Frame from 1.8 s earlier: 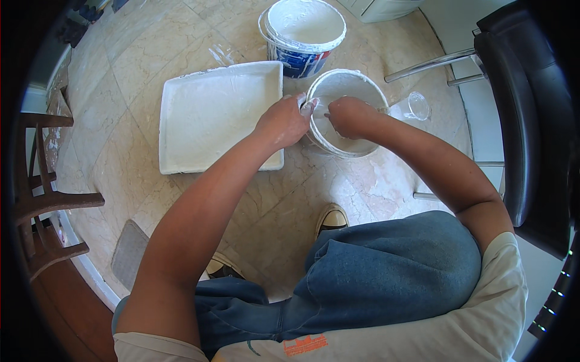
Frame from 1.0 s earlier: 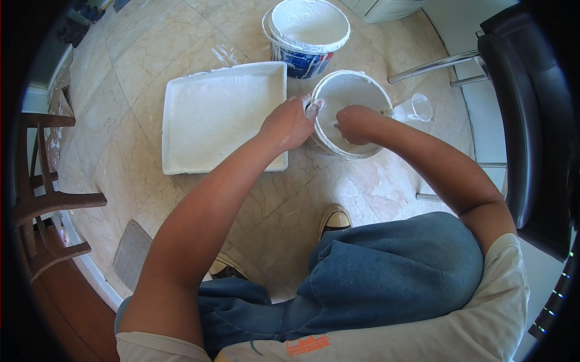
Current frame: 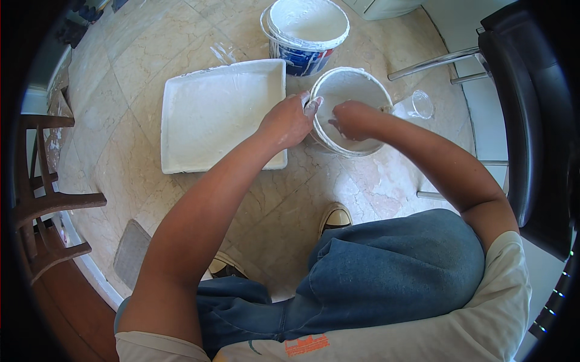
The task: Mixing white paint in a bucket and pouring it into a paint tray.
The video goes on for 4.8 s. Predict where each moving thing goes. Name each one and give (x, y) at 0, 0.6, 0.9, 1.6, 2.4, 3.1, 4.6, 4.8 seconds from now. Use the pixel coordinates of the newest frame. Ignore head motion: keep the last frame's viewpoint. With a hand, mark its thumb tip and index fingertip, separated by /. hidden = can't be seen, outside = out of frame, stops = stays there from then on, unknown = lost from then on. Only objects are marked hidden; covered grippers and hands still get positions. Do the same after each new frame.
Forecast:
paint-covered brush: (332, 122) (332, 113) (330, 114) (325, 118) (324, 118) (332, 99) (330, 103) (328, 124)
right hand: (335, 122)/(344, 123) (335, 119)/(342, 118) (335, 118)/(341, 117) (329, 122)/(336, 121) (327, 121)/(337, 121) (332, 111)/(342, 110) (340, 114)/(340, 112) (336, 126)/(340, 125)

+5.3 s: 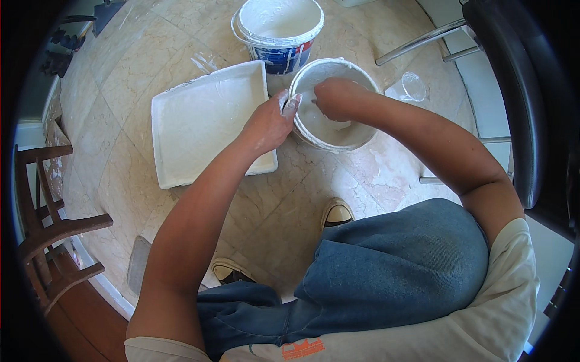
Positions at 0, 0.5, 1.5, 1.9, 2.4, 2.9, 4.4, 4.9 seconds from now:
paint-covered brush: (314, 101) (316, 105) (319, 100) (320, 98) (326, 100) (332, 102) hidden hidden
right hand: (329, 106)/(327, 106) (321, 111)/(330, 107) (332, 118)/(331, 113) (333, 110)/(329, 108) (325, 110)/(320, 109) (344, 107)/(340, 102) (334, 118)/(331, 113) (318, 117)/(318, 112)

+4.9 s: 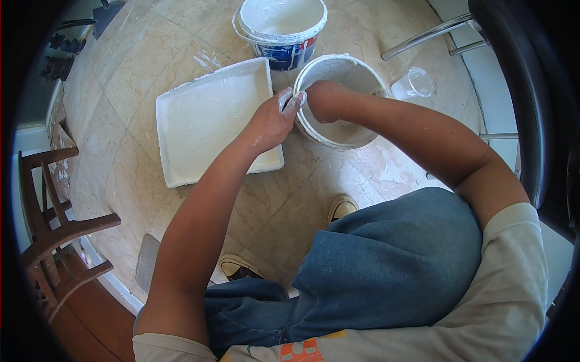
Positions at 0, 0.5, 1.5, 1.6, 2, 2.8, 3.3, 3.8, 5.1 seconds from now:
paint-covered brush: hidden (320, 93) (317, 89) (313, 90) hidden hidden (317, 91) hidden (384, 119)
left hand: (303, 96)/(288, 92) (304, 96)/(287, 90) (331, 159)/(328, 135) (333, 173)/(333, 142) (335, 171)/(335, 142) (338, 165)/(337, 141) (335, 164)/(336, 140) (334, 163)/(336, 139) (367, 96)/(384, 90)
right hand: (323, 114)/(323, 108) (334, 100)/(333, 94) (333, 99)/(332, 93) (327, 103)/(328, 96) (324, 113)/(325, 106) (330, 107)/(327, 99) (332, 102)/(332, 93) (334, 102)/(334, 97) (407, 124)/(410, 114)

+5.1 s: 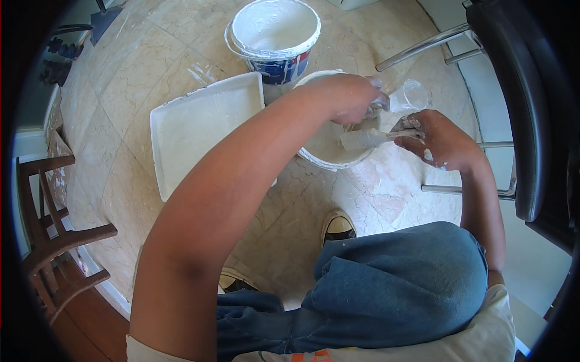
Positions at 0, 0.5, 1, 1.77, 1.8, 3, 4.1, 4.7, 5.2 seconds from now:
white paint bucket: (332, 131) (332, 131) (333, 119) (349, 140) (349, 139) (361, 136) (359, 135) (359, 134) (328, 109)
paint-covered brush: (379, 137) (371, 108) (358, 127) (342, 151) (343, 144) (360, 148) (347, 136) (351, 138) (371, 109)
paintbrush with pale wooden handle: (372, 110) (307, 114) (297, 111) (325, 128) (327, 127) (348, 143) (327, 130) (337, 132) (294, 95)
left hand: (363, 113)/(379, 106) (296, 108)/(301, 91) (301, 112)/(283, 94) (324, 136)/(309, 110) (325, 136)/(311, 108) (348, 156)/(340, 128) (337, 138)/(317, 109) (341, 141)/(329, 109) (292, 100)/(276, 76)
right hand: (402, 143)/(405, 131) (392, 115)/(397, 107) (340, 141)/(342, 138) (355, 145)/(356, 142) (353, 144)/(356, 141) (359, 147)/(367, 145) (354, 142)/(360, 139) (353, 142)/(361, 140) (390, 118)/(393, 110)

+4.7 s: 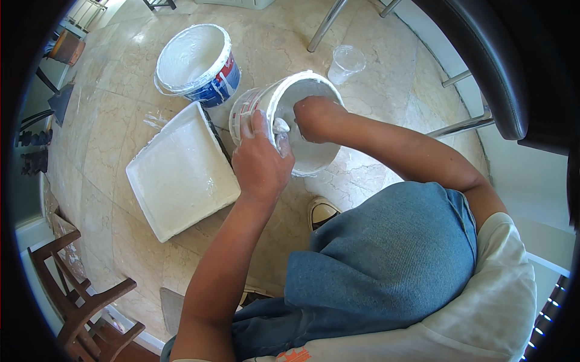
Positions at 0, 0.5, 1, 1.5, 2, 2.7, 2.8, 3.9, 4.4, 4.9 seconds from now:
white paint bucket: (292, 122) (259, 111) (250, 113) (261, 111) (264, 108) stops
paint-covered brush: (298, 127) (297, 93) (312, 93) (320, 94) (313, 92) (296, 91) (294, 92) (288, 75) (308, 68) (292, 79)
paintbrush with pale wooden handle: (281, 127) (228, 110) (229, 114) hidden hidden hidden hidden hidden hidden hidden
left hand: (280, 135)/(255, 110) (225, 116)/(205, 100) (226, 114)/(211, 97) (239, 111)/(223, 99) (239, 108)/(225, 97) (237, 111)/(225, 96) (237, 110)/(225, 95) (238, 107)/(231, 91) stops
right hand: (301, 130)/(309, 125) (317, 93)/(320, 84) (341, 91)/(336, 82) (353, 86)/(340, 75) (338, 74)/(326, 65) (298, 71)/(292, 67) (294, 74)/(290, 68) (305, 49)/(286, 64) (343, 46)/(318, 54) (302, 58)/(293, 58)

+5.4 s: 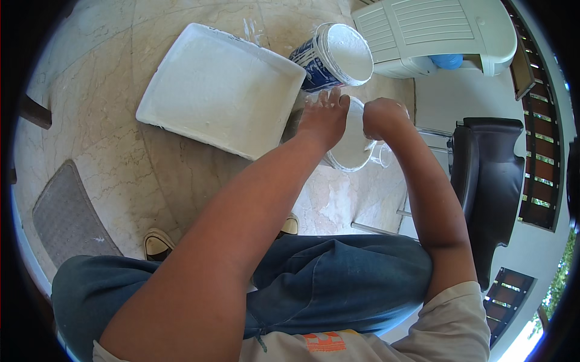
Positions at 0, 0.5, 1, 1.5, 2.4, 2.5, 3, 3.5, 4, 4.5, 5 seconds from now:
paint-covered brush: (370, 145) (375, 128) (373, 122) (359, 122) (364, 123) (363, 123) (360, 123) (367, 130) (372, 146) (364, 142) (365, 135)
right hand: (377, 133)/(375, 124) (393, 134)/(395, 132) (376, 135)/(375, 127) (359, 144)/(358, 133) (361, 146)/(359, 138) (360, 145)/(359, 137) (358, 144)/(356, 131) (370, 148)/(364, 139) (378, 151)/(374, 144) (368, 127)/(368, 136) (368, 120)/(368, 131)

